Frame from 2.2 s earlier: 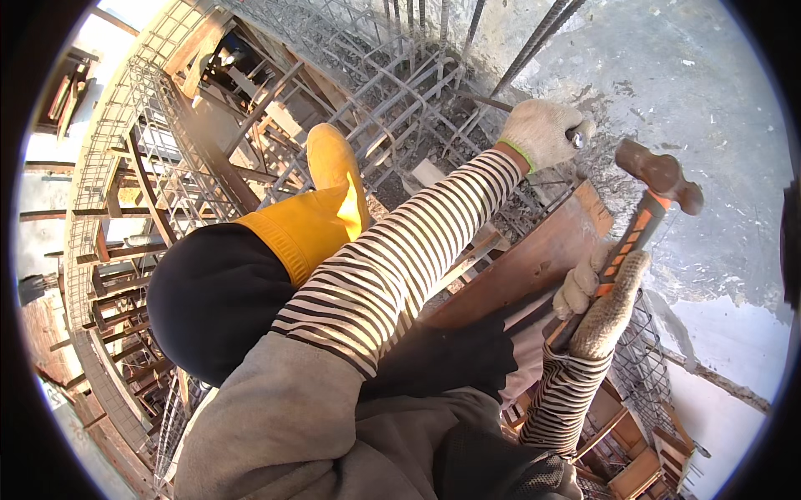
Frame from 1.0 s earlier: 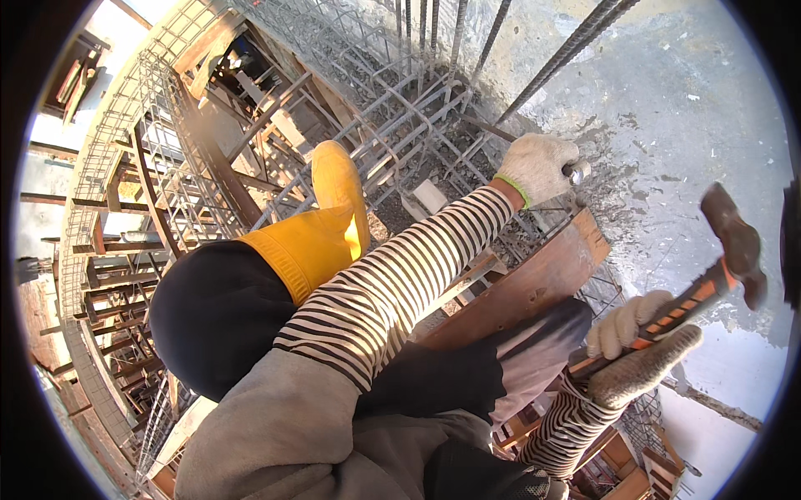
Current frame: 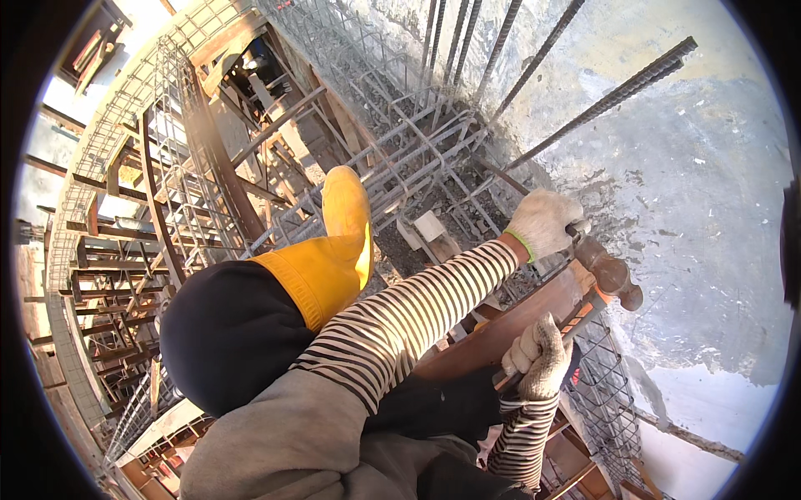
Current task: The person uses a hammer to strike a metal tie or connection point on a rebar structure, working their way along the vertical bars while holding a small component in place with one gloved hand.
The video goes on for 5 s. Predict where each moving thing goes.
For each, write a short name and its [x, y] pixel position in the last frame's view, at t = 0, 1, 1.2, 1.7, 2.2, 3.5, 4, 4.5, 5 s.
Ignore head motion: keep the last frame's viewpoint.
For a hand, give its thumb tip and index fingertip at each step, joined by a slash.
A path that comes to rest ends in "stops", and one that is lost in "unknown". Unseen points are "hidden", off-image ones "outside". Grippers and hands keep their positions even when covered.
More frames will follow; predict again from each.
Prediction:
ball-peen hammer with orange and black handle: [586, 307] [540, 332] [524, 323] [517, 322] [602, 312] hidden [725, 317] [565, 278] [536, 364]
long steel chisel: [528, 195] [477, 231] [447, 149] [437, 91] [485, 66] [513, 99] [497, 116] [474, 131] [430, 99]
left hand: [575, 229]/[564, 223] [519, 234]/[492, 232] [479, 138]/[480, 142] [469, 56]/[478, 67] [536, 59]/[522, 65] [550, 117]/[531, 113] [541, 140]/[526, 128] [509, 107]/[495, 118] [451, 56]/[457, 68]
right hand: [551, 317]/[544, 333] [520, 335]/[516, 354] [511, 324]/[508, 343] [505, 322]/[503, 340] [562, 326]/[563, 323] unknown

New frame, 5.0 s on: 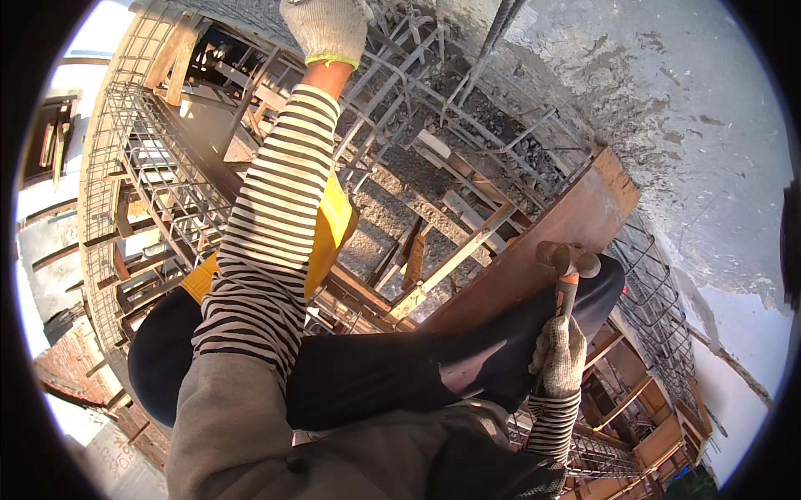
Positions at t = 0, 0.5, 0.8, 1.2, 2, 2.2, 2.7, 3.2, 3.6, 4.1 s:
ball-peen hammer with orange and black handle: [564, 297] [563, 278] [564, 282] [568, 294] [579, 293] [575, 290] [638, 326] [606, 199] hidden hidden
long steel chisel: [328, 15] [380, 52] [378, 96] [506, 130] [551, 180] [520, 150] [509, 95] [511, 81] [508, 79] [505, 77]
left hand: outside [347, 34]/[351, 62] [428, 81]/[424, 68] [628, 253]/[618, 225] [599, 178]/[563, 183] [566, 145]/[527, 151] [579, 108]/[550, 119] [591, 95]/[564, 101] [595, 93]/[574, 102] [586, 89]/[563, 96]
right hand: [562, 314]/[547, 332] [555, 299]/[545, 317] [554, 300]/[547, 314] [562, 295]/[555, 316] [560, 313]/[552, 322] [557, 308]/[551, 316] [616, 348]/[601, 334] [598, 219]/[564, 241] unknown

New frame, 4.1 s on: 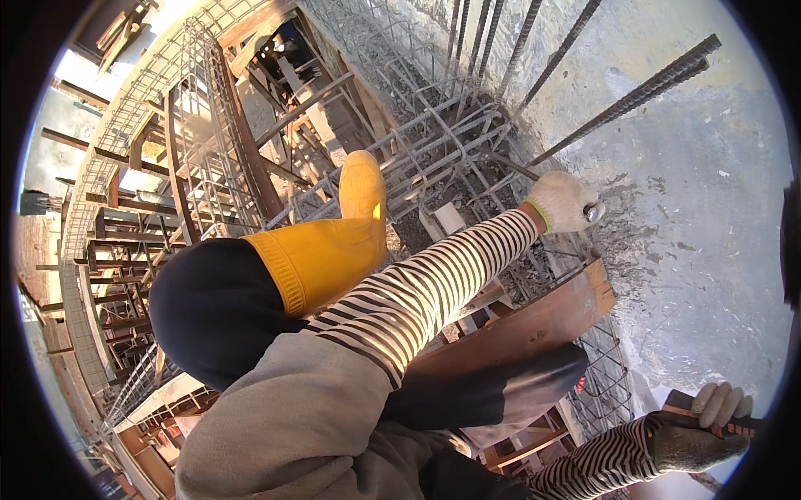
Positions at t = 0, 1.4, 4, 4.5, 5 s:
ball-peen hammer with orange and black handle: [732, 424] [690, 421] [570, 256] [625, 303] hidden
long steel chisel: [541, 182] [531, 180] [522, 171] [528, 179] [521, 172]
left hand: [597, 207]/[578, 208] [590, 204]/[574, 204] [559, 183]/[549, 181] [559, 195]/[561, 188] [557, 194]/[557, 187]

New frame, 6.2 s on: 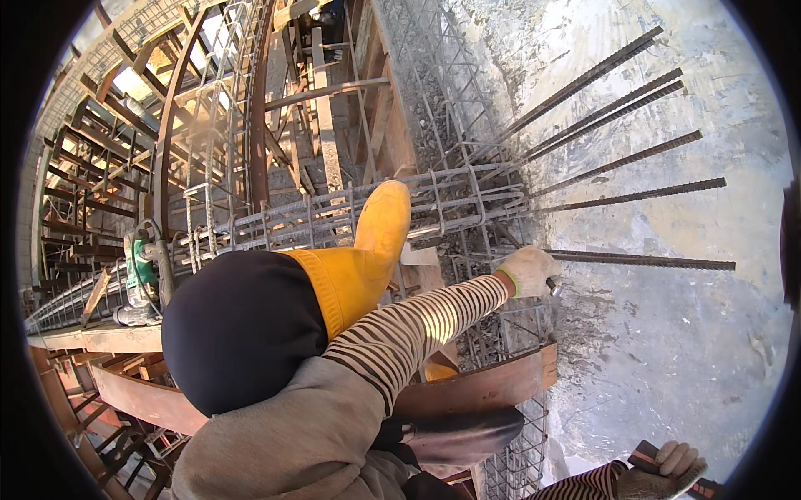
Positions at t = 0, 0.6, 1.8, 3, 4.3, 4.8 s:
ball-peen hammer with orange and black handle: [696, 485] [677, 461] [654, 439] [593, 380] [497, 385] [630, 474]
long steel chisel: [526, 262] [527, 262] [520, 261] [502, 258] [528, 310] [542, 274]
left hand: [546, 287]/[549, 282] [547, 285]/[549, 281] [544, 279]/[535, 274] [530, 273]/[517, 269] [550, 329]/[537, 323] [575, 293]/[556, 288]
right hand: [699, 458]/[673, 472] [669, 442]/[649, 452] [645, 421]/[623, 432] [566, 373]/[555, 389] [481, 387]/[473, 397] [610, 464]/[596, 458]

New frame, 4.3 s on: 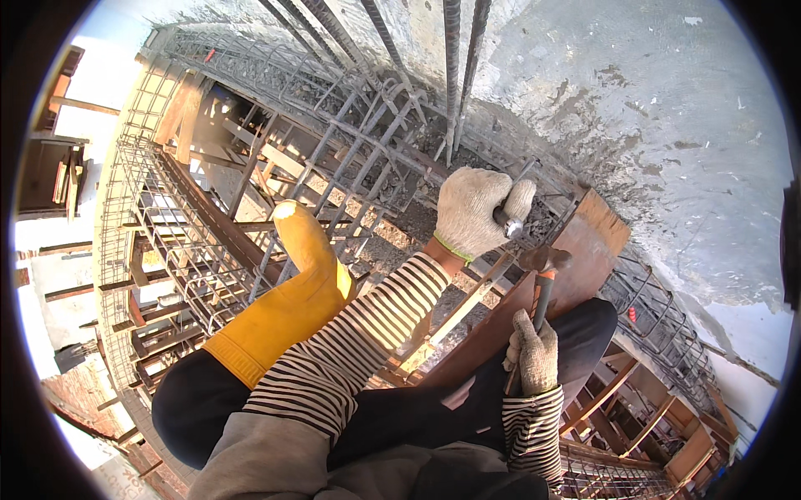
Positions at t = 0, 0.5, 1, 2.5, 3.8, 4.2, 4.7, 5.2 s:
ball-peen hammer with orange and black handle: [542, 297] [747, 414] [630, 257] [643, 291] [565, 335] [578, 294] [571, 341] [566, 339]
long steel chisel: [476, 203] [449, 151] [442, 139] [459, 154] [518, 241] [568, 286] [514, 241] [508, 234]
left hand: [528, 198]/[502, 207] [508, 132]/[484, 148] [492, 119]/[484, 129] [547, 150]/[524, 162] [575, 273]/[534, 263] [620, 376]/[618, 356] [545, 256]/[523, 251] [536, 239]/[520, 238]
right hand: [521, 313]/[521, 328] [707, 407]/[686, 388] [597, 292]/[590, 312] [634, 326]/[600, 312] [541, 354]/[537, 359] [538, 353]/[532, 355] [543, 357]/[542, 363] [538, 361]/[536, 369]

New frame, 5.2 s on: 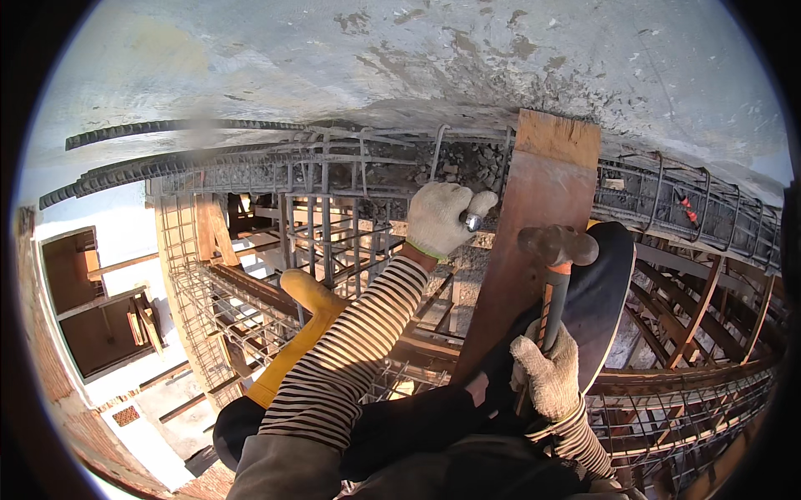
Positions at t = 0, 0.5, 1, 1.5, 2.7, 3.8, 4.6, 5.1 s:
ball-peen hammer with orange and black handle: [553, 300] [565, 304] [622, 297] [613, 274] [641, 248] [524, 265] [675, 269] [571, 243]
long steel chisel: [451, 212] [460, 217] [442, 205] [434, 200] [432, 189] [457, 180] [465, 182] [459, 161]
left hand: [483, 201]/[469, 208] [489, 213]/[472, 214] [493, 207]/[477, 205] [507, 204]/[482, 211] [463, 168]/[449, 190] [494, 176]/[477, 186] [493, 170]/[477, 185] [487, 147]/[474, 162]
right hand: [513, 341]/[529, 345] [523, 342]/[537, 346] [580, 303]/[589, 303] [572, 288]/[580, 294] [603, 267]/[604, 291] [513, 282]/[520, 308] [642, 281]/[632, 304] [561, 259]/[563, 283]

